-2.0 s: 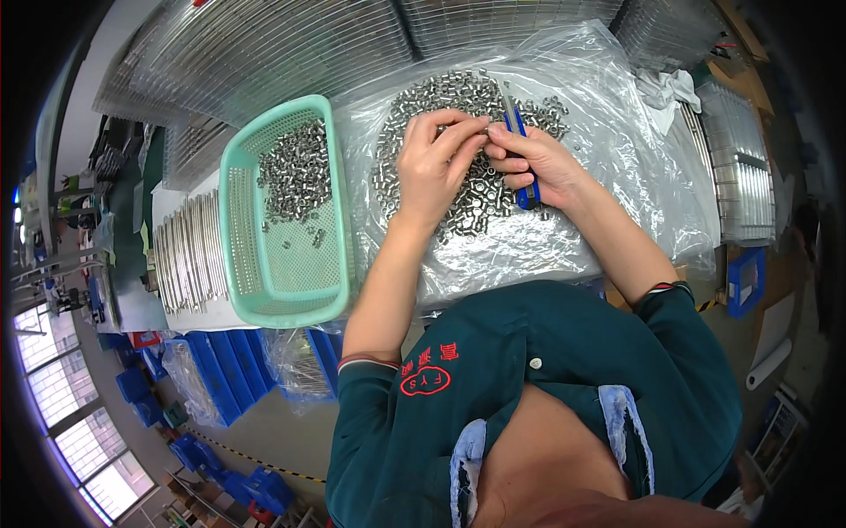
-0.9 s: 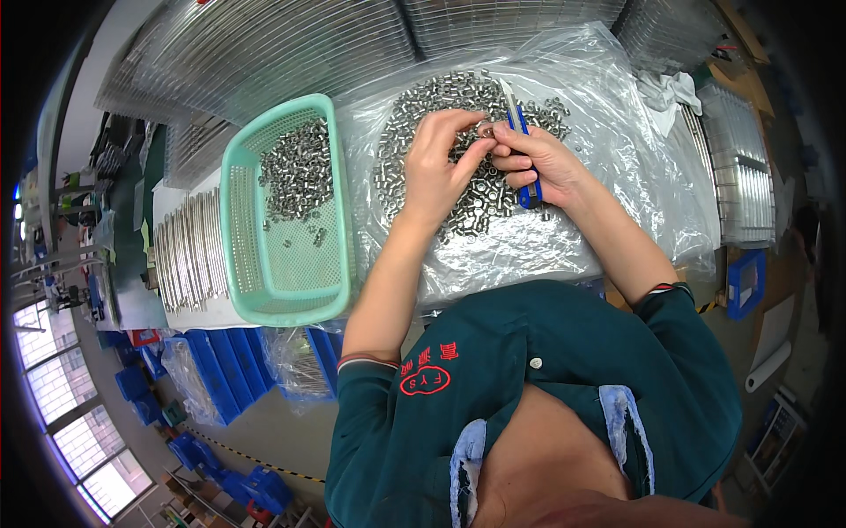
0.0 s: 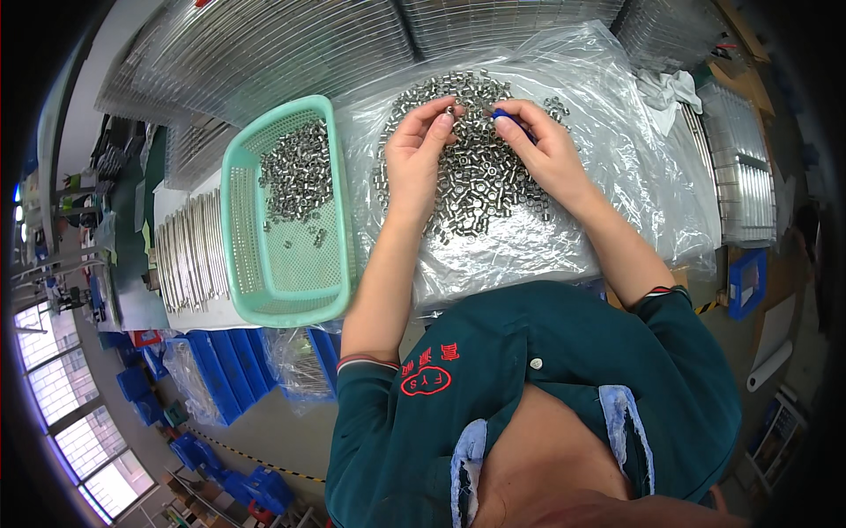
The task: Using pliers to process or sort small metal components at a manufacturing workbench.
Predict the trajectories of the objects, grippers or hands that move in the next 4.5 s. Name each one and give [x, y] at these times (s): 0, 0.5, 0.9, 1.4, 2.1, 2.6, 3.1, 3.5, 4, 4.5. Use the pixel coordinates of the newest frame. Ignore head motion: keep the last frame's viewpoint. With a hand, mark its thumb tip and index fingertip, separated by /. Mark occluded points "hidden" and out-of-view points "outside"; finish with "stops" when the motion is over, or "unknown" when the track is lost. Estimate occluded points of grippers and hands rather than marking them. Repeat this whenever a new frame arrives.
blue utility knife: [509, 120] [500, 126] [503, 120] [536, 123] [530, 134] [539, 129] [525, 137] [526, 138] stops
small metal fitting: [449, 111] [452, 114] [451, 111] [457, 118] [329, 129] hidden hidden hidden hidden hidden
left hand: [449, 117]/[450, 99] [450, 121]/[446, 109] [448, 116]/[447, 106] [446, 121]/[448, 102] [336, 133]/[355, 108] [442, 132]/[434, 123] [472, 132]/[470, 117] [483, 136]/[485, 119] [442, 128]/[436, 113] [487, 141]/[481, 123]
right hand: [505, 118]/[493, 109] [493, 132]/[494, 117] [499, 126]/[501, 109] [515, 109]/[499, 103] [503, 113]/[477, 126] [522, 94]/[496, 115] [500, 118]/[492, 133] [495, 124]/[500, 139] [501, 116]/[481, 135] [499, 123]/[496, 139]

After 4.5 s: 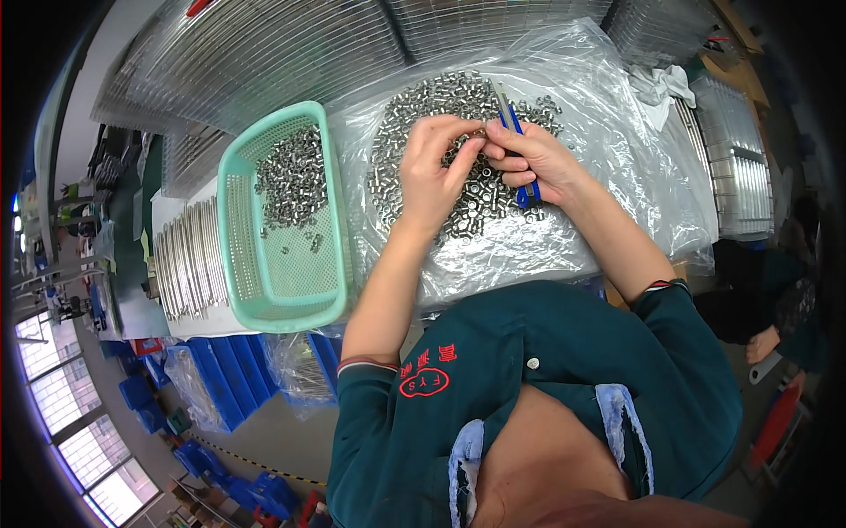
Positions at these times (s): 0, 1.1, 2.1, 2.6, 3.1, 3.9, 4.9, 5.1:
blue utility knife: [517, 144] [493, 127] [516, 112] [503, 118] [487, 129] [538, 126] [521, 140] [520, 139]
small metal fitting: [482, 132] [442, 115] [449, 116] [450, 115] [449, 119] [460, 123] [473, 132] [475, 133]
left hand: [480, 143]/[474, 125] [440, 123]/[433, 111] [452, 129]/[443, 118] [450, 128]/[444, 114] [449, 127]/[441, 117] [454, 132]/[454, 117] [474, 140]/[467, 116] [474, 141]/[466, 120]
right hand: [491, 124]/[489, 140] [489, 130]/[488, 114] [503, 114]/[497, 96] [498, 115]/[481, 101] [490, 133]/[480, 118] [514, 105]/[492, 110] [487, 132]/[471, 130] [489, 130]/[473, 131]

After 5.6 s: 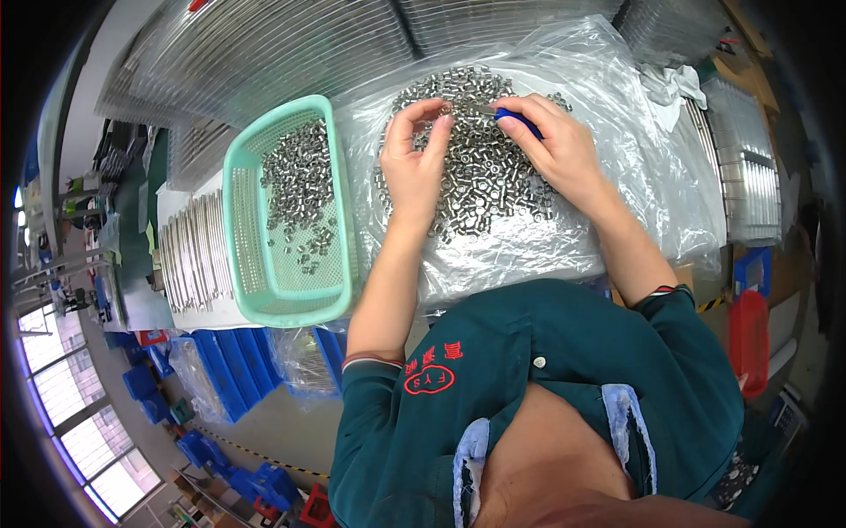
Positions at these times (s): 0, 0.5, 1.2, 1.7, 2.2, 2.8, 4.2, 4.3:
blue utility knife: [512, 119] [502, 126] [536, 122] [528, 136] [523, 138] stops
small metal fitting: [447, 108] [459, 116] [450, 112] [453, 113] [487, 132] stops
left hand: [446, 118]/[439, 105] [455, 124]/[453, 111] [448, 118]/[447, 101] [450, 119]/[449, 102] [486, 143]/[479, 126] stops
right hand: [507, 120]/[505, 102] [499, 132]/[495, 119] [537, 95]/[509, 92] [504, 125]/[484, 128] [497, 126]/[498, 145] [500, 122]/[492, 141] stops

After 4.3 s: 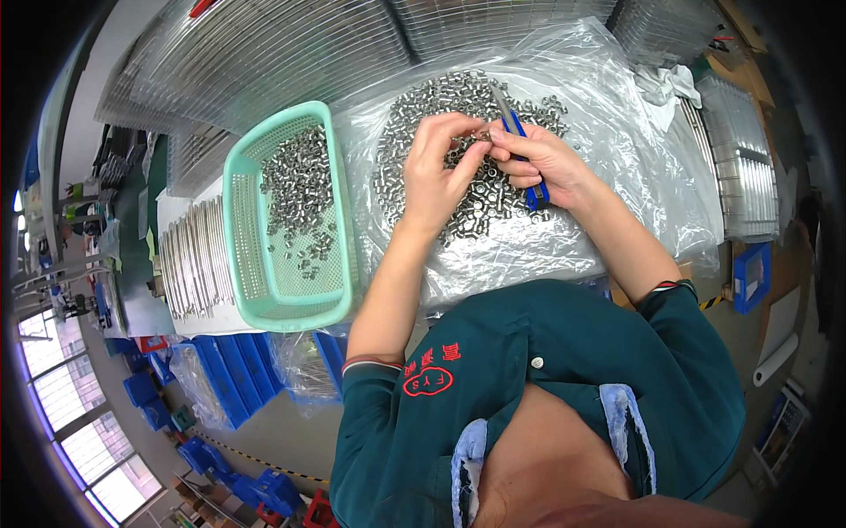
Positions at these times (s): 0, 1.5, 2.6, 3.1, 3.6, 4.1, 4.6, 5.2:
blue utility knife: [520, 144] [554, 111] [537, 91] [541, 89] [525, 100] [504, 129] [500, 136] [510, 125]
left hand: [483, 143]/[478, 126] [380, 126]/[394, 114] unknown
right hand: [496, 129]/[490, 140] [568, 69]/[534, 74] [556, 62]/[519, 56] [556, 60]/[525, 47] [535, 74]/[502, 63] [513, 99]/[475, 95] [503, 104]/[466, 105] [510, 92]/[477, 90]

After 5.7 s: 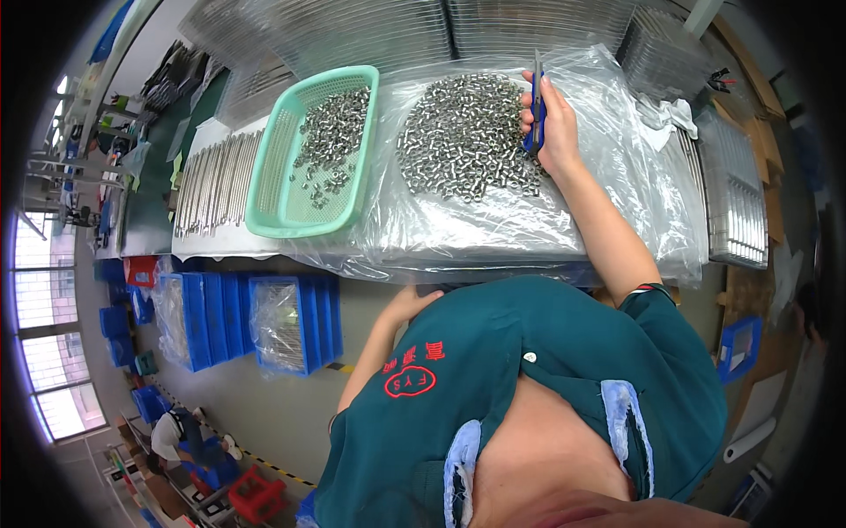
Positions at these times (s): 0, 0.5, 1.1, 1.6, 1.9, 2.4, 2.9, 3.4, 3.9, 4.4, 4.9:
blue utility knife: [538, 106] [552, 103] [557, 111] [556, 111] [568, 104] [600, 99] [626, 103] [624, 101] [617, 98] [606, 98] [604, 96]
pile of small metal fittings: [468, 137] [468, 137] [468, 137] [468, 137] [468, 137] [473, 134] [475, 134] [472, 129] [478, 130] [468, 127] [483, 124]
left hand: [442, 293]/[424, 276] [415, 300]/[418, 303] [387, 264]/[416, 270] [446, 92]/[450, 81] [455, 113]/[457, 106] [536, 182]/[540, 162] [574, 171]/[576, 152] [577, 135]/[578, 120] [518, 148]/[514, 121] [550, 152]/[552, 138] [480, 193]/[468, 144]
right hand: [544, 81]/[522, 76] [565, 76]/[547, 74] [562, 76]/[537, 71] [581, 82]/[540, 76] [598, 84]/[549, 77] [635, 92]/[596, 73] [663, 104]/[626, 82] [665, 103]/[625, 81] [655, 97]/[617, 77] [642, 89]/[599, 74] [643, 90]/[601, 74]

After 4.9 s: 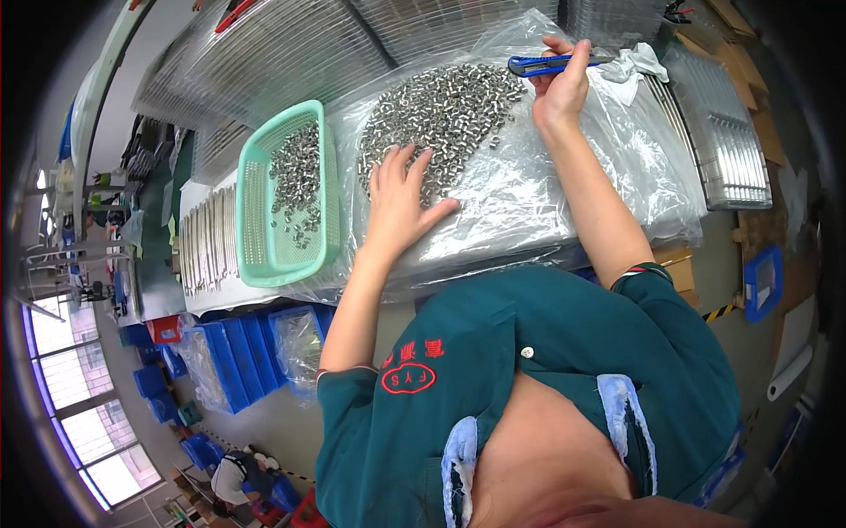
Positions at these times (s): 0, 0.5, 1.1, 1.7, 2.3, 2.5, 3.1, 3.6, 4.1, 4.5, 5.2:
blue utility knife: [554, 65] [533, 73] [507, 91] [485, 114] [491, 118] [490, 117] [484, 119] [468, 97] [466, 104] [465, 101] [505, 98]
small metal fitting: hidden hidden hidden [453, 105] [467, 101] [467, 100] [455, 104] [425, 95] stops
left hand: [451, 197]/[427, 152] [436, 128]/[408, 92] [446, 121]/[443, 114] [450, 115]/[442, 102] [414, 110]/[412, 102] [429, 103]/[425, 94] [452, 112]/[444, 100] [424, 101]/[416, 96] [427, 103]/[419, 95] [427, 103]/[421, 96] [420, 97]/[427, 86]
right hand: [593, 46]/[544, 42] [554, 43]/[516, 51] [499, 58]/[476, 72] [458, 99]/[463, 114] [473, 90]/[457, 110] [470, 90]/[456, 110] [463, 95]/[462, 112] [460, 101]/[456, 89] [463, 106]/[456, 92] [465, 105]/[457, 89] [493, 70]/[473, 81]

